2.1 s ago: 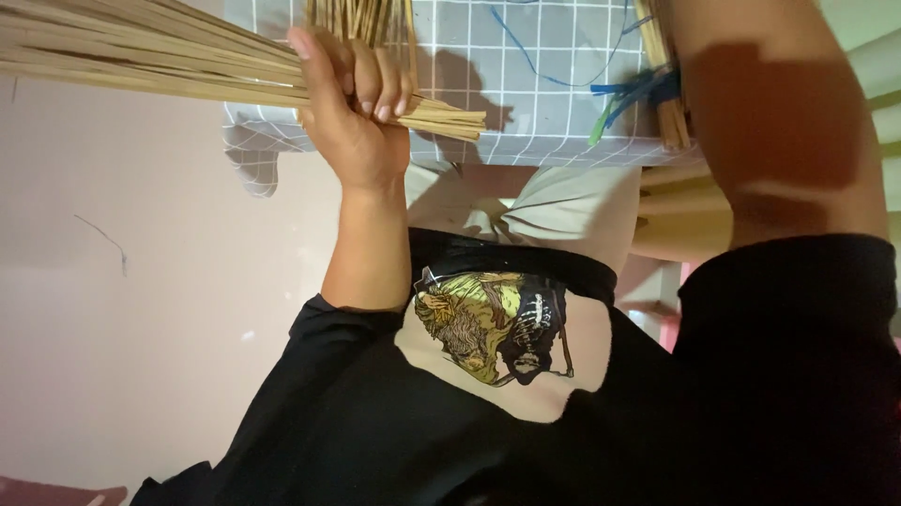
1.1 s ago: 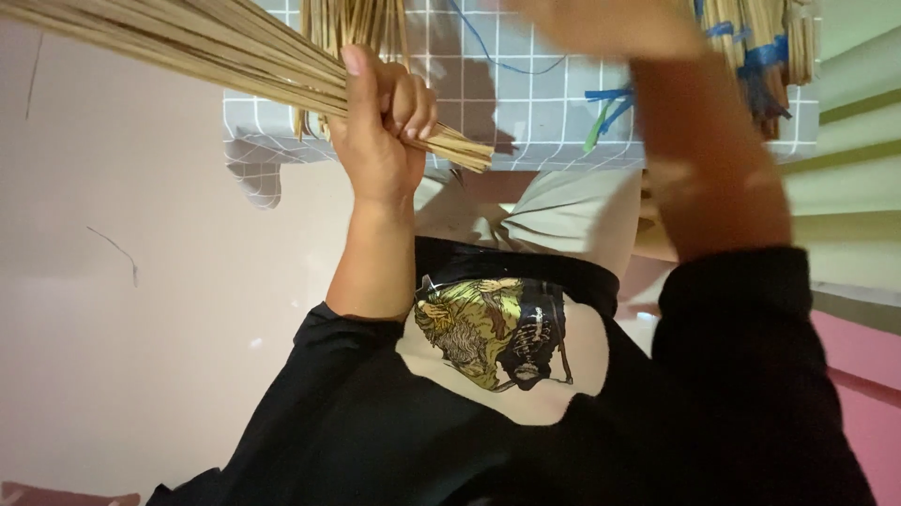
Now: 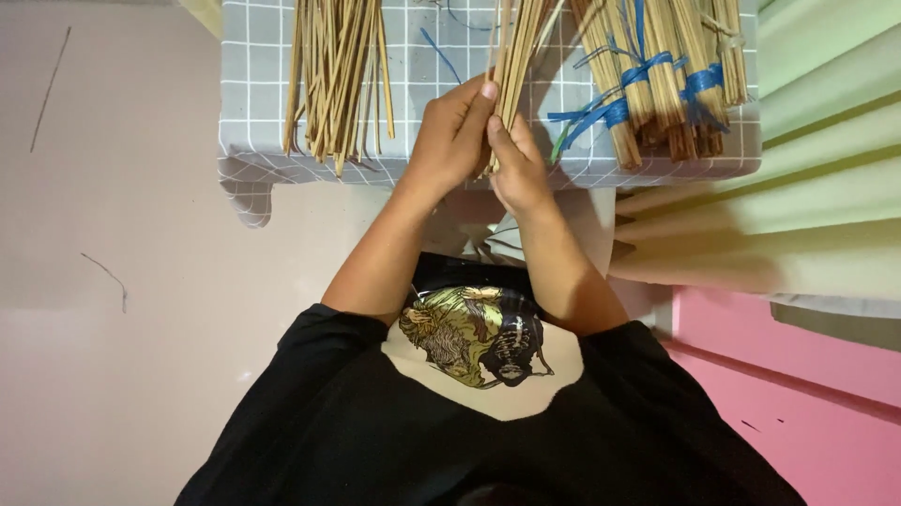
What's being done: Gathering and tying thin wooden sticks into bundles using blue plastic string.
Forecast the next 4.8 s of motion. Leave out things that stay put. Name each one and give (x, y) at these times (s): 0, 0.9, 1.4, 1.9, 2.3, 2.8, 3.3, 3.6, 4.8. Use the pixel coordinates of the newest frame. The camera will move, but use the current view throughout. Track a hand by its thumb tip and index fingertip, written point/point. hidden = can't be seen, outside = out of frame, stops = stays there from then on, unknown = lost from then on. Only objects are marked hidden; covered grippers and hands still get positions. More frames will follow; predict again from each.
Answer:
bunch of loose wooden sticks: (518, 45) (523, 58) (523, 59) (552, 57) (535, 57) (527, 57) (548, 57) (547, 55) (559, 65)
left hand: (491, 86)/(515, 76) (410, 69)/(415, 71) (490, 100)/(494, 108) (381, 64)/(390, 61) (394, 71)/(394, 74) (480, 96)/(487, 106) (345, 66)/(348, 99) (344, 68)/(346, 80) (401, 69)/(414, 78)
right hand: (497, 122)/(492, 92) (500, 122)/(493, 125) (495, 124)/(490, 106) (515, 117)/(510, 123) (502, 120)/(497, 128) (495, 126)/(488, 107) (509, 121)/(505, 133) (510, 121)/(504, 131) (519, 123)/(510, 129)

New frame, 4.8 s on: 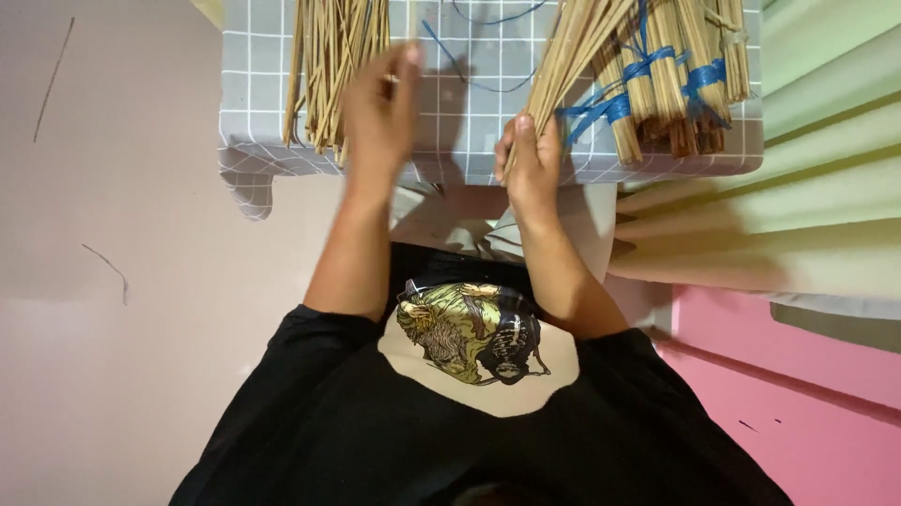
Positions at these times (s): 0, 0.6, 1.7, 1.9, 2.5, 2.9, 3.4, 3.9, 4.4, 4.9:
bunch of loose wooden sticks: (566, 59) (525, 62) (528, 65) (528, 62) (549, 59) (519, 60) (501, 66) (537, 61) (524, 65) (549, 66)
left hand: (408, 61)/(421, 71) (452, 86)/(462, 81) (465, 99)/(473, 95) (493, 109)/(501, 116) (357, 51)/(369, 67) (394, 76)/(401, 78) (468, 103)/(478, 121) (345, 51)/(347, 69) (497, 118)/(502, 121) (348, 49)/(357, 51)
right hand: (525, 117)/(515, 124) (500, 124)/(493, 128) (500, 128)/(495, 128) (498, 129)/(493, 110) (513, 125)/(500, 120) (505, 128)/(487, 114) (487, 136)/(472, 128) (516, 123)/(501, 134) (498, 138)/(486, 130) (523, 122)/(510, 134)

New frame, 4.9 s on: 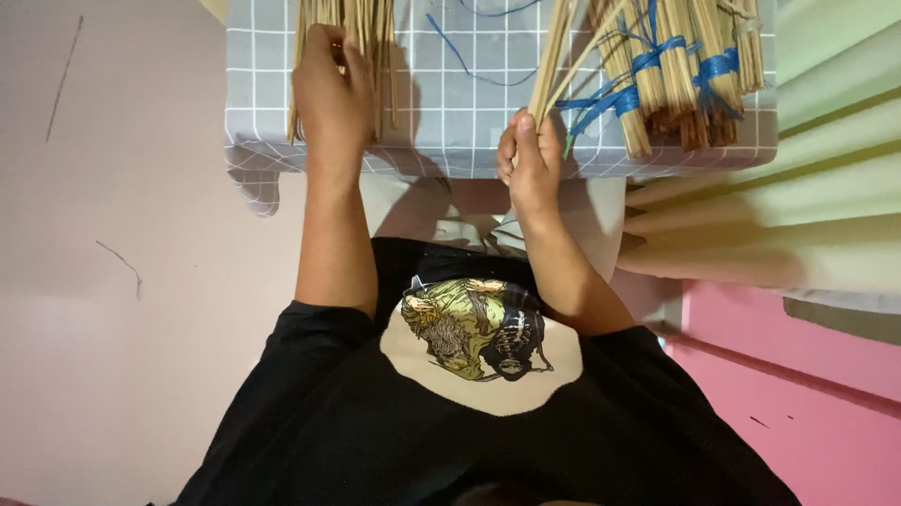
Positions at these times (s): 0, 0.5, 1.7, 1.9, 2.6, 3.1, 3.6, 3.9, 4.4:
bunch of loose wooden sticks: (552, 59) (533, 57) (525, 60) (504, 57) (551, 56) (521, 62) (519, 70) (534, 67) (501, 75)
left hand: (348, 46)/(357, 48) (348, 46)/(342, 42) (396, 52)/(402, 44) (494, 113)/(500, 107) (323, 46)/(320, 69) (460, 98)/(475, 91) (437, 84)/(449, 88) (314, 38)/(323, 65) (483, 113)/(488, 98)
right hand: (526, 118)/(513, 130) (518, 123)/(498, 131) (513, 125)/(490, 133) (500, 133)/(482, 146) (527, 125)/(505, 141) (501, 138)/(479, 143) (508, 138)/(486, 148) (515, 129)/(492, 145) (498, 143)/(481, 134)

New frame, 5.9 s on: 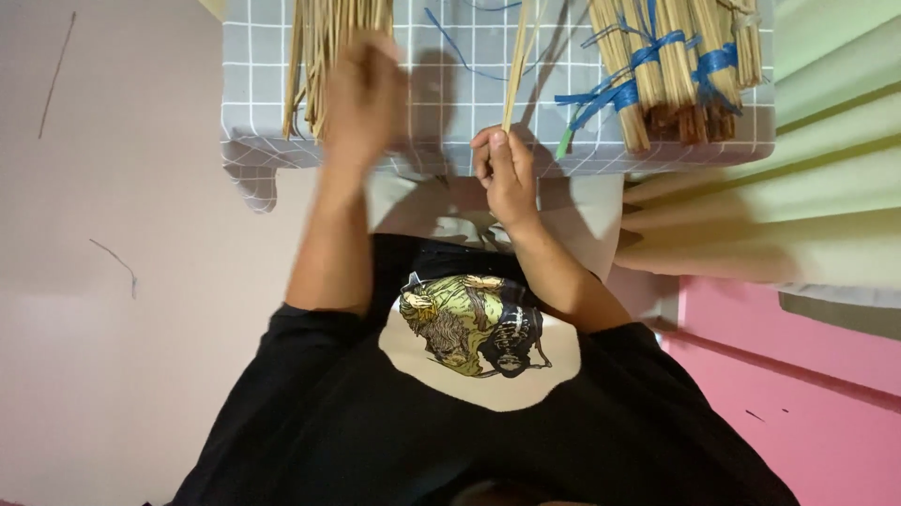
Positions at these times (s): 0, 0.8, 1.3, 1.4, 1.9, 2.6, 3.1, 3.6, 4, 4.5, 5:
bunch of loose wooden sticks: (518, 63) (475, 60) (476, 63) (496, 65) (474, 67) (491, 13) outside hidden hidden hidden hidden
bundle of thin wooden sticks: (670, 35) (670, 35) (670, 35) (670, 35) (670, 35) (670, 35) (670, 35) (670, 35) (670, 35) (715, 10) (718, 15)
blue plastic string: (670, 38) (670, 38) (670, 38) (670, 38) (670, 38) (670, 38) (670, 38) hidden hidden hidden (643, 81)
left hand: (376, 58)/(393, 60) (476, 109)/(479, 120) (368, 30)/(387, 39) outside/(316, 23) (430, 83)/(438, 81) (308, 49)/(310, 63) (416, 81)/(438, 96) (302, 33)/(303, 65) (316, 32)/(309, 72) (322, 41)/(315, 81) (391, 56)/(398, 41)
right hand: (497, 136)/(473, 149) (471, 154)/(464, 177) (482, 143)/(459, 156) (491, 140)/(468, 154) (476, 149)/(453, 165) (492, 132)/(464, 147) (437, 139)/(421, 146) (630, 46)/(659, 35) (650, 44)/(680, 38) (672, 45)/(687, 27) (664, 89)/(655, 59)

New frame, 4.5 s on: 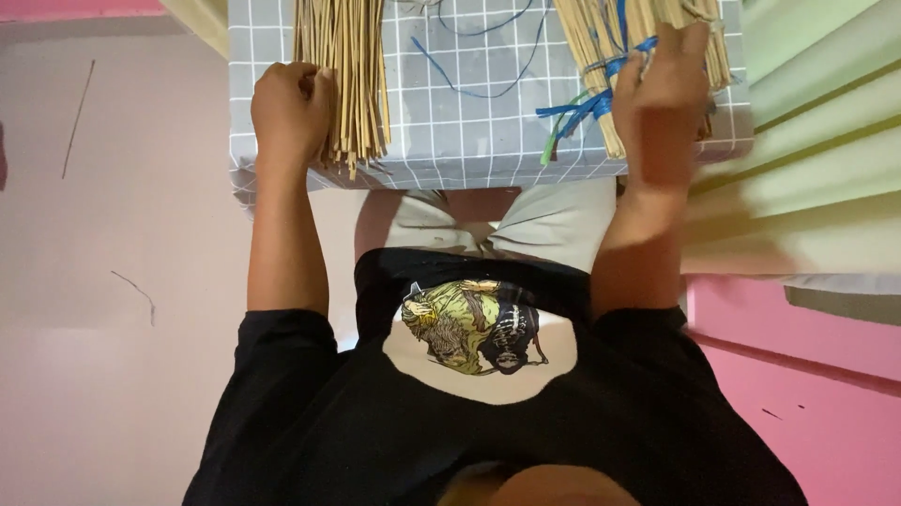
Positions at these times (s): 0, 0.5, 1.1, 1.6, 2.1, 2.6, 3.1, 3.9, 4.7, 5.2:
bundle of thin wooden sticks: (642, 25) (624, 31) (480, 67) (464, 70) (449, 81) (484, 86) (486, 80) (472, 78) (386, 97) (265, 120)
blue plastic string: hidden (615, 89) (493, 133) (490, 132) (475, 120) (499, 134) (502, 140) (481, 136) (486, 180) (440, 124)
left hand: (320, 73)/(315, 109) (383, 82)/(389, 68) (477, 134)/(472, 105) (472, 141)/(474, 133) (471, 129)/(453, 84) (453, 149)/(462, 120) (487, 144)/(489, 129) (463, 138)/(463, 128) (395, 140)/(422, 86) (262, 83)/(303, 122)
right hand: (641, 55)/(653, 39) (633, 96)/(625, 69) (496, 142)/(500, 99) (491, 144)/(500, 100) (476, 153)/(501, 88) (481, 159)/(484, 99) (479, 154)/(484, 107) (464, 169)/(490, 104) (465, 196)/(461, 185) (603, 109)/(601, 120)

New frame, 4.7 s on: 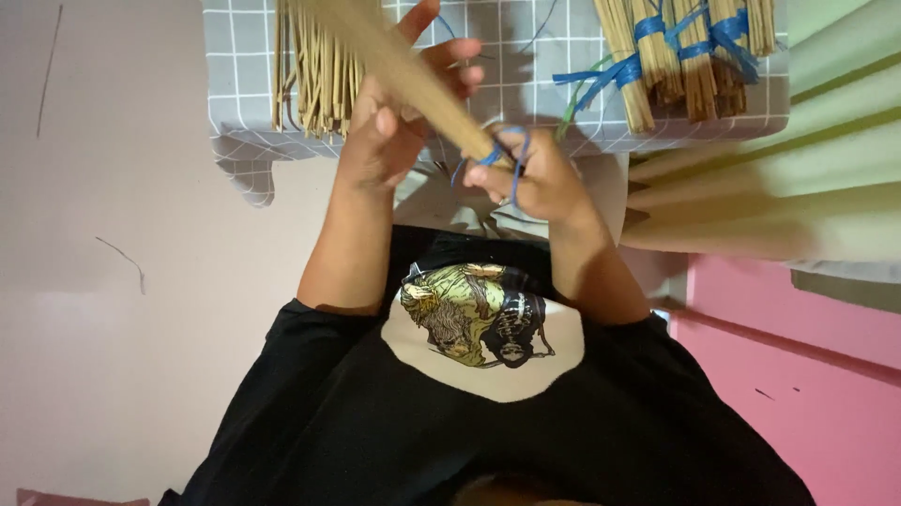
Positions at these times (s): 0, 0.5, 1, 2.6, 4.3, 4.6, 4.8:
bundle of thin wooden sticks: (387, 59) (242, 83) (242, 92) (130, 211) (209, 146) (206, 136) (181, 33)
blue plastic string: (496, 155) (447, 91) (453, 108) hidden hidden hidden hidden
left hand: (395, 109)/(428, 43) (235, 34)/(287, 85) (263, 48)/(310, 100) (125, 133)/(190, 150) (268, 94)/(312, 138) (269, 90)/(312, 135) (241, 23)/(282, 78)
right hand: (472, 173)/(468, 160) (636, 77)/(631, 89) (775, 89)/(758, 100) unknown

